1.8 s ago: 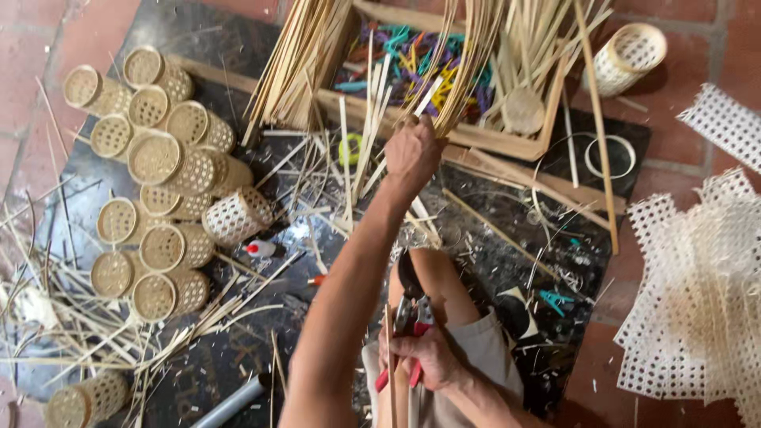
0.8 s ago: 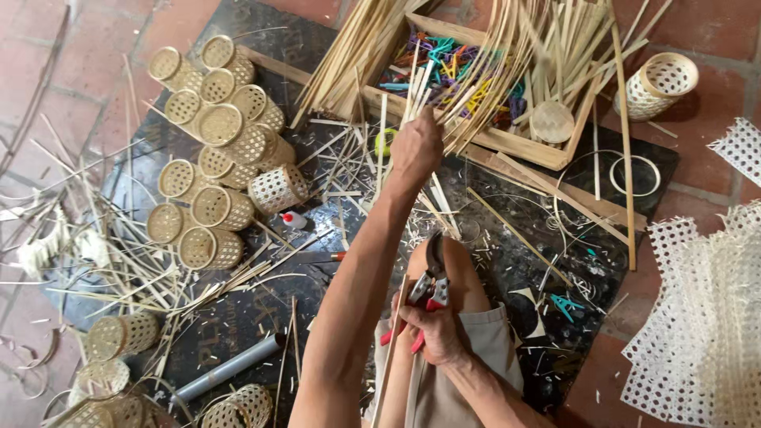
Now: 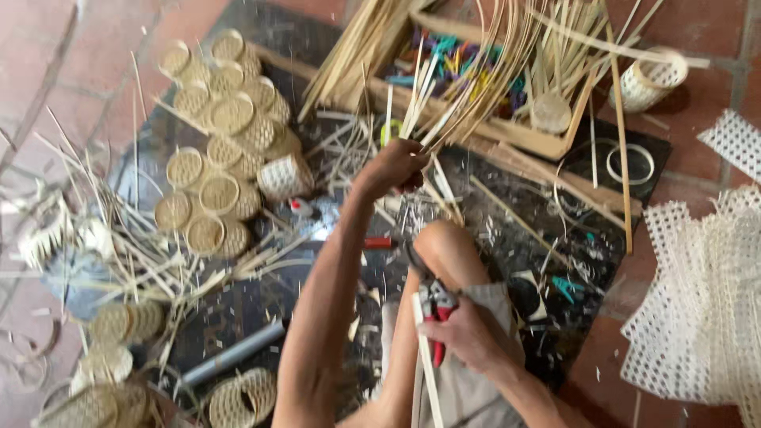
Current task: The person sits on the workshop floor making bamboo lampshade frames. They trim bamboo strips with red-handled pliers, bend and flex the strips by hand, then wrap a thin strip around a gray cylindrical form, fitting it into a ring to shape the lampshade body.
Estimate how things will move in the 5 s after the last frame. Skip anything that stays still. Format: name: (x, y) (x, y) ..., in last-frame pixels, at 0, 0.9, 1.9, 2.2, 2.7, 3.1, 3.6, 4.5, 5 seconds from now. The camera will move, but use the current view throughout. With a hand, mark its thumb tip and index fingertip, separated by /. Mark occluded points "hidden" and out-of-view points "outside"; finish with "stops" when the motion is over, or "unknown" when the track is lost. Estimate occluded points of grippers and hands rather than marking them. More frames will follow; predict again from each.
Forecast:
red-handled pliers: (433, 297) (266, 415) stops
short flat bamboo strip: (428, 369) (393, 394) (393, 394) (393, 394) (393, 394) (393, 394) (393, 394) (356, 322) (335, 328)
bunch of bamboo strips: (482, 83) (396, 211) (419, 279) (399, 292) (401, 281) (389, 279) (323, 266) (406, 274) (348, 255)
left hand: (431, 145)/(424, 161) (389, 355)/(401, 346) outside (411, 404)/(430, 398) (418, 366)/(425, 362) (393, 360)/(391, 344) (359, 337)/(362, 326) (381, 358)/(386, 351) (366, 344)/(383, 333)
right hand: (418, 320)/(428, 315) (389, 322)/(383, 314) (422, 353)/(411, 343) (394, 314)/(384, 305) (392, 295)/(395, 288) (373, 317)/(374, 309) (335, 340)/(332, 331) (406, 298)/(402, 295) (349, 300)/(352, 301)

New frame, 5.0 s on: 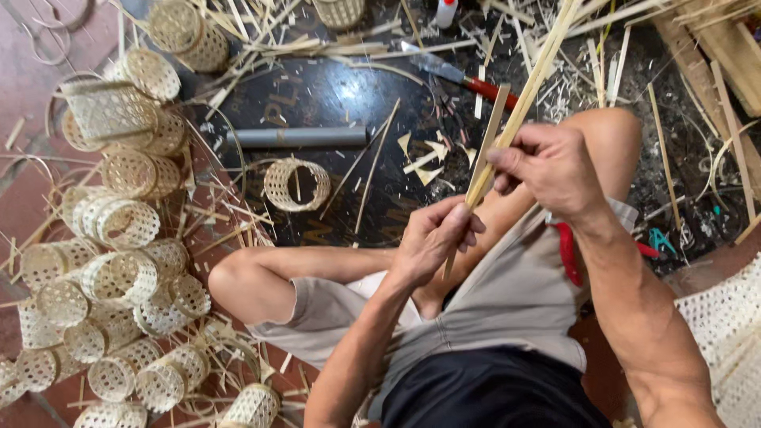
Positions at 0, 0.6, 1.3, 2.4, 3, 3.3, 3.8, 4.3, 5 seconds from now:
short flat bamboo strip: (478, 172) (473, 149) (452, 183) (449, 141) (447, 144) (433, 150) (488, 137) (573, 105) outside
bunch of bamboo strips: (526, 101) (516, 78) (485, 83) (480, 75) (481, 71) (481, 70) (542, 57) outside outside
left hand: (464, 208)/(480, 207) (457, 207)/(470, 199) (455, 211)/(464, 213) (446, 184)/(452, 169) (441, 176)/(445, 165) (425, 181)/(425, 175) (450, 213)/(452, 206) (504, 211)/(510, 205) (654, 200)/(655, 191)
right hand: (492, 153)/(488, 157) (481, 139)/(474, 132) (466, 143)/(458, 139) (451, 152)/(444, 145) (443, 156)/(443, 149) (434, 157)/(430, 148) (485, 163)/(481, 155) (683, 246)/(681, 233) outside

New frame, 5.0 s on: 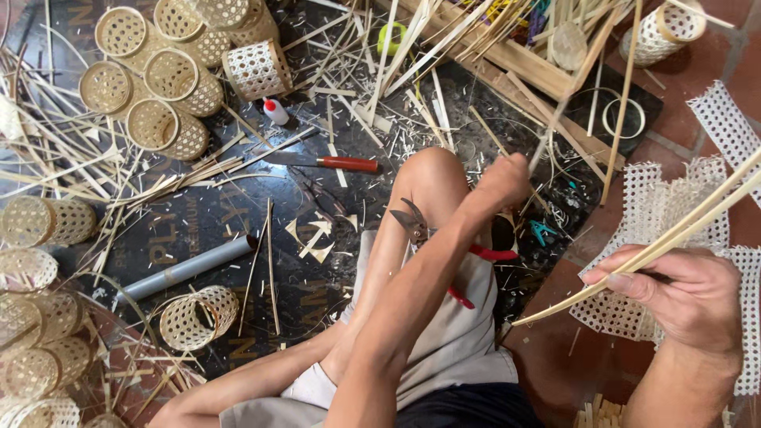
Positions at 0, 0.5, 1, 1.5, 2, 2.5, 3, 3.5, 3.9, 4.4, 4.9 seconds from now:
red-handled pliers: (434, 240) (434, 240) (434, 240) (434, 240) (434, 240) (434, 240) (434, 240) (409, 231) (461, 222) (324, 326) (345, 289)
short flat bamboo strip: (565, 105) (579, 142) (515, 168) stops
bunch of bamboo strips: (660, 247) (657, 290) (341, 163) (298, 144) (274, 163) (239, 178) (229, 187) (199, 207) (270, 219) (258, 259) (273, 270)
short thin bamboo strip: (271, 267) (271, 267) (269, 226) (275, 201) (265, 246) (238, 253) (206, 261) (168, 271) hidden hidden hidden
left hand: (518, 183)/(516, 175) (532, 174)/(531, 150) (281, 255)/(281, 255) (299, 252)/(296, 240) (281, 254)/(266, 237) (265, 258)/(252, 242) (260, 254)/(254, 242) (218, 252)/(230, 251) (234, 298)/(238, 296) (223, 343)/(233, 335) (247, 337)/(257, 332)
right hand: (618, 277)/(615, 264) (646, 306)/(630, 289) (327, 208)/(323, 203) (290, 207)/(291, 206) (285, 233)/(281, 225) (289, 258)/(290, 251) (292, 257)/(290, 253) (413, 272)/(417, 232) (481, 271)/(470, 237) (366, 356)/(329, 324) (387, 316)/(371, 298)

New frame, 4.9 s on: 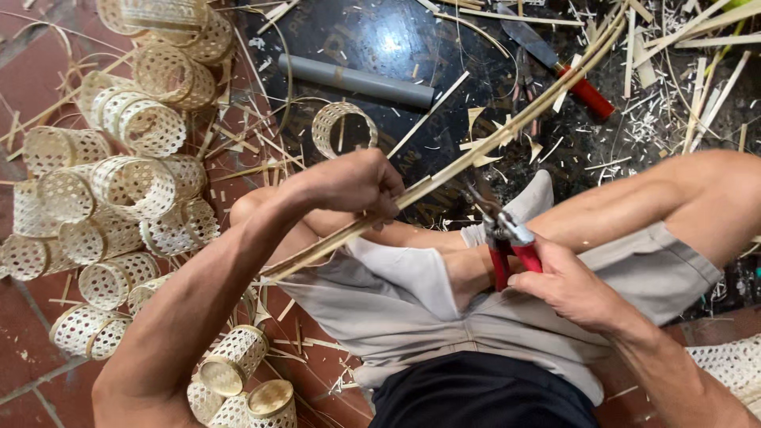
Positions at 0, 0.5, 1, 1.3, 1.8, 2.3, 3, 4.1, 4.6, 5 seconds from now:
red-handled pliers: (504, 233) (499, 273) (511, 291) (533, 316) (533, 308) stops
bunch of bamboo strips: (458, 166) (473, 229) (406, 296) (397, 235) (445, 123) (497, 161) (529, 104) (447, 108) (423, 121) (429, 128)
left hand: (391, 210)/(397, 211) (412, 264)/(422, 260) (434, 284)/(431, 289) (426, 207)/(426, 210) (470, 69)/(471, 69) (525, 135)/(524, 140) (527, 101)/(533, 88) (451, 129)/(459, 113) (418, 116)/(427, 104) (426, 119)/(430, 112)
right hand: (512, 281)/(496, 253) (515, 325)/(494, 259) (510, 332)/(504, 302) (539, 357)/(554, 298) (596, 121)/(601, 147) (641, 118)/(633, 123) (567, 42)/(557, 36) (450, 173)/(453, 162) (444, 178)/(439, 162) (447, 181)/(446, 179)

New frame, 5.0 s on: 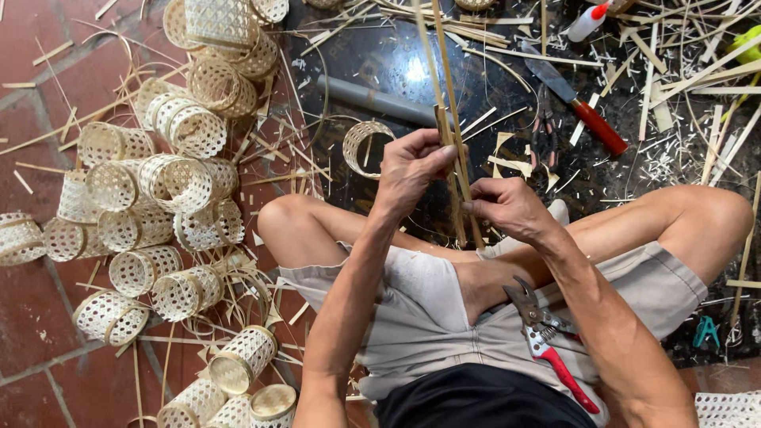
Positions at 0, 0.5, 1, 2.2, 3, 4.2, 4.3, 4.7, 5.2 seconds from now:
red-handled pliers: (539, 331) (539, 331) (539, 331) (539, 331) (543, 345) (554, 266) (555, 269) (621, 300) (583, 338)
bunch of bamboo strips: (454, 155) (458, 148) (486, 123) (465, 142) (487, 160) (489, 222) (490, 223) (451, 204) (442, 170)
left hand: (452, 146)/(456, 139) (456, 144)/(463, 134) (471, 179)/(479, 166) (466, 153)/(472, 147) (456, 194)/(462, 189) (432, 232)/(445, 238) (436, 238)/(448, 240) (460, 197)/(457, 199) (468, 136)/(454, 142)
right hand: (467, 205)/(466, 203) (469, 198)/(470, 195) (463, 202)/(458, 193) (458, 220)/(452, 222) (525, 361)/(554, 314) (533, 298)/(539, 251) (531, 295)/(537, 255) (589, 323)/(607, 273) (550, 356)/(597, 308)

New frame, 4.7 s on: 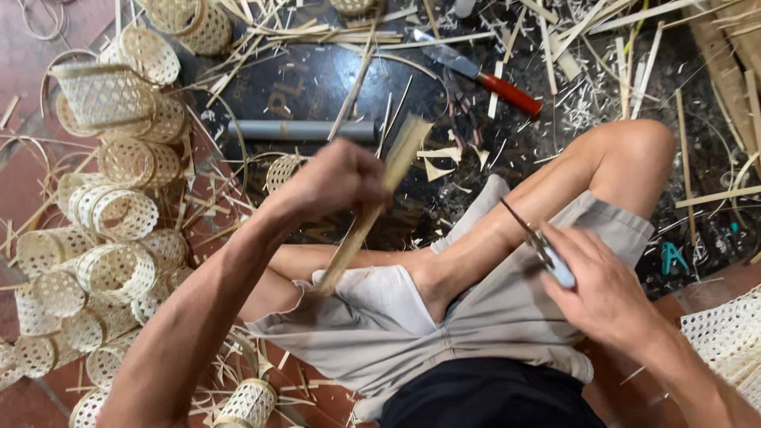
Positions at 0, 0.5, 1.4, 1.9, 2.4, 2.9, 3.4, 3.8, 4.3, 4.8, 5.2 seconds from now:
red-handled pliers: (547, 252) (539, 294) (604, 309) (625, 323) stops
bunch of bamboo strips: (375, 204) (379, 167) (411, 180) (411, 180) (411, 180) (394, 156) (407, 147) (414, 142) (416, 172) (409, 127) (356, 131)
short thin bamboo strip: hidden hidden (595, 239) (639, 253) (686, 232) hidden hidden hidden hidden hidden hidden
handful of bamboo scraps: hidden (322, 46) (322, 46) (322, 46) (322, 46) (322, 46) (322, 46) (321, 31) outside outside outside
left hand: (384, 194)/(384, 197) (396, 126)/(386, 135) (607, 133)/(603, 141) (690, 230)/(683, 235) (411, 214)/(402, 199) (386, 218)/(366, 193) (392, 192)/(389, 191) (418, 192)/(407, 190) (429, 203)/(425, 199) (412, 185)/(404, 190) (382, 163)/(400, 165)
right hand: (541, 277)/(543, 225) (526, 316)/(555, 257) (573, 316)/(612, 291) (595, 296)/(594, 286) (694, 218)/(688, 231) (734, 184)/(735, 180) (413, 86)/(416, 81) (362, 57)/(353, 24) outside (431, 124)/(427, 120) (397, 210)/(393, 207)

